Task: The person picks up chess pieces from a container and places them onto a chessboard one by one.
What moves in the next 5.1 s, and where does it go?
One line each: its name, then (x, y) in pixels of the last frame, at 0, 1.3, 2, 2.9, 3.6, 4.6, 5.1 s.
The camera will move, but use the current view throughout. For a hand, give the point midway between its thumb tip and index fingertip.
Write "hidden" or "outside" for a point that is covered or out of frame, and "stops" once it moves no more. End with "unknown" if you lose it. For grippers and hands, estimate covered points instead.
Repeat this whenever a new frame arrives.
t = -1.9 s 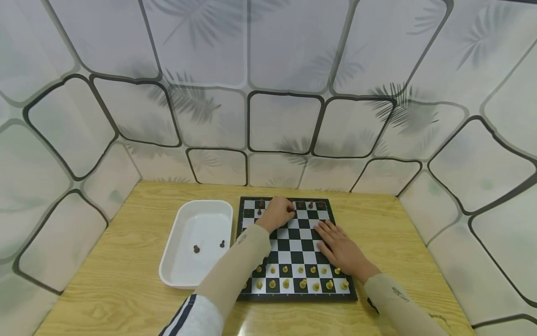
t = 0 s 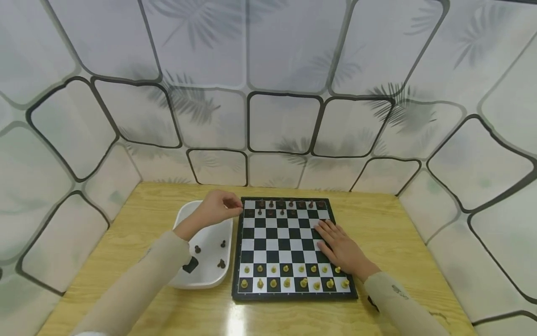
dark brown chess pawn: (223, 244) (222, 245) (223, 243) (225, 226) (239, 207) (277, 203) (292, 207)
left hand: (242, 210) (222, 244) (223, 245) (227, 229) (239, 210) (279, 206) (293, 210)

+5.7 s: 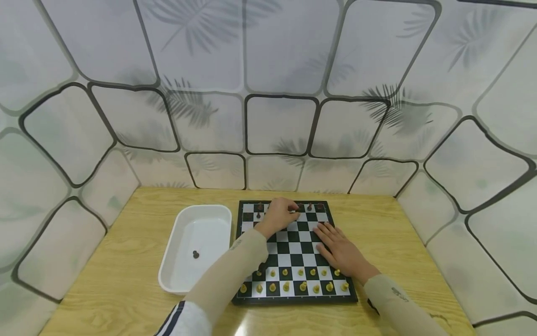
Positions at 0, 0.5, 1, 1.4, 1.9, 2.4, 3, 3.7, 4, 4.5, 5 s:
left hand: (299, 211) (303, 212) (304, 213) (303, 214) (303, 214) (299, 207) (266, 204) (227, 225) (218, 241) (219, 264) (223, 267)

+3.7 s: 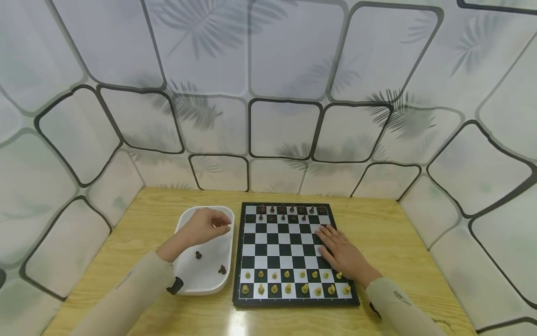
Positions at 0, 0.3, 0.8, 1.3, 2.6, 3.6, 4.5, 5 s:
dark brown chess pawn: (222, 270) (222, 270) (222, 270) (223, 269) (222, 261) (237, 223) (275, 213) (303, 212)
left hand: (230, 226) (220, 242) (221, 265) (226, 269) (224, 263) (239, 225) (277, 214) (303, 214)

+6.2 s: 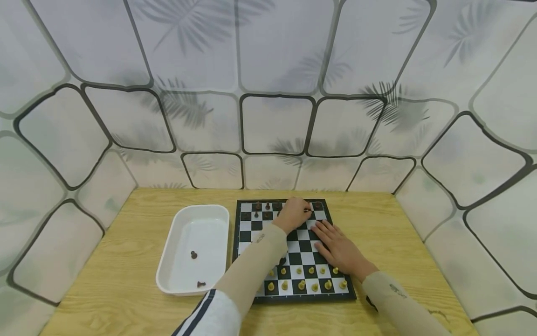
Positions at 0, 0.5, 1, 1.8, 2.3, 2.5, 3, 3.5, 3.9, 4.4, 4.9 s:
left hand: (312, 211) (311, 212) (312, 212) (304, 201) (271, 203) (253, 209) (215, 244) (205, 277) (205, 283) (204, 284) (205, 273)

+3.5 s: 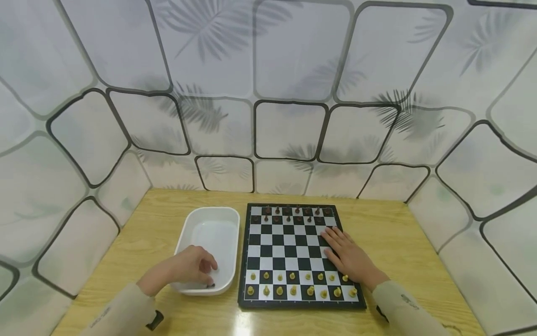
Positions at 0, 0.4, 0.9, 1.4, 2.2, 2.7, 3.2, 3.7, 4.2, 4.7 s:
dark brown chess pawn: (211, 285) (211, 284) (211, 283) (213, 274) (237, 225) (268, 213) (293, 208) (321, 210) (331, 211) (331, 216)
left hand: (215, 277) (216, 283) (214, 284) (216, 274) (239, 228) (270, 217) (296, 209) (323, 212) (333, 213) (333, 217)

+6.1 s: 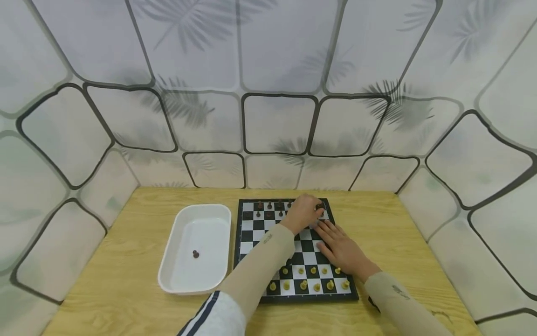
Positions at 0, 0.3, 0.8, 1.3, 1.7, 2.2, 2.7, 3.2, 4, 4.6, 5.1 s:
dark brown chess piece: (196, 254) (196, 254) (196, 254) (196, 254) (196, 254) (196, 254) (196, 253) (200, 248) (206, 229) (214, 214) (225, 205)
left hand: (322, 206) (309, 196) (276, 201) (229, 211) (207, 227) (201, 245) (197, 254) (203, 249) (207, 230) (215, 215) (227, 205)

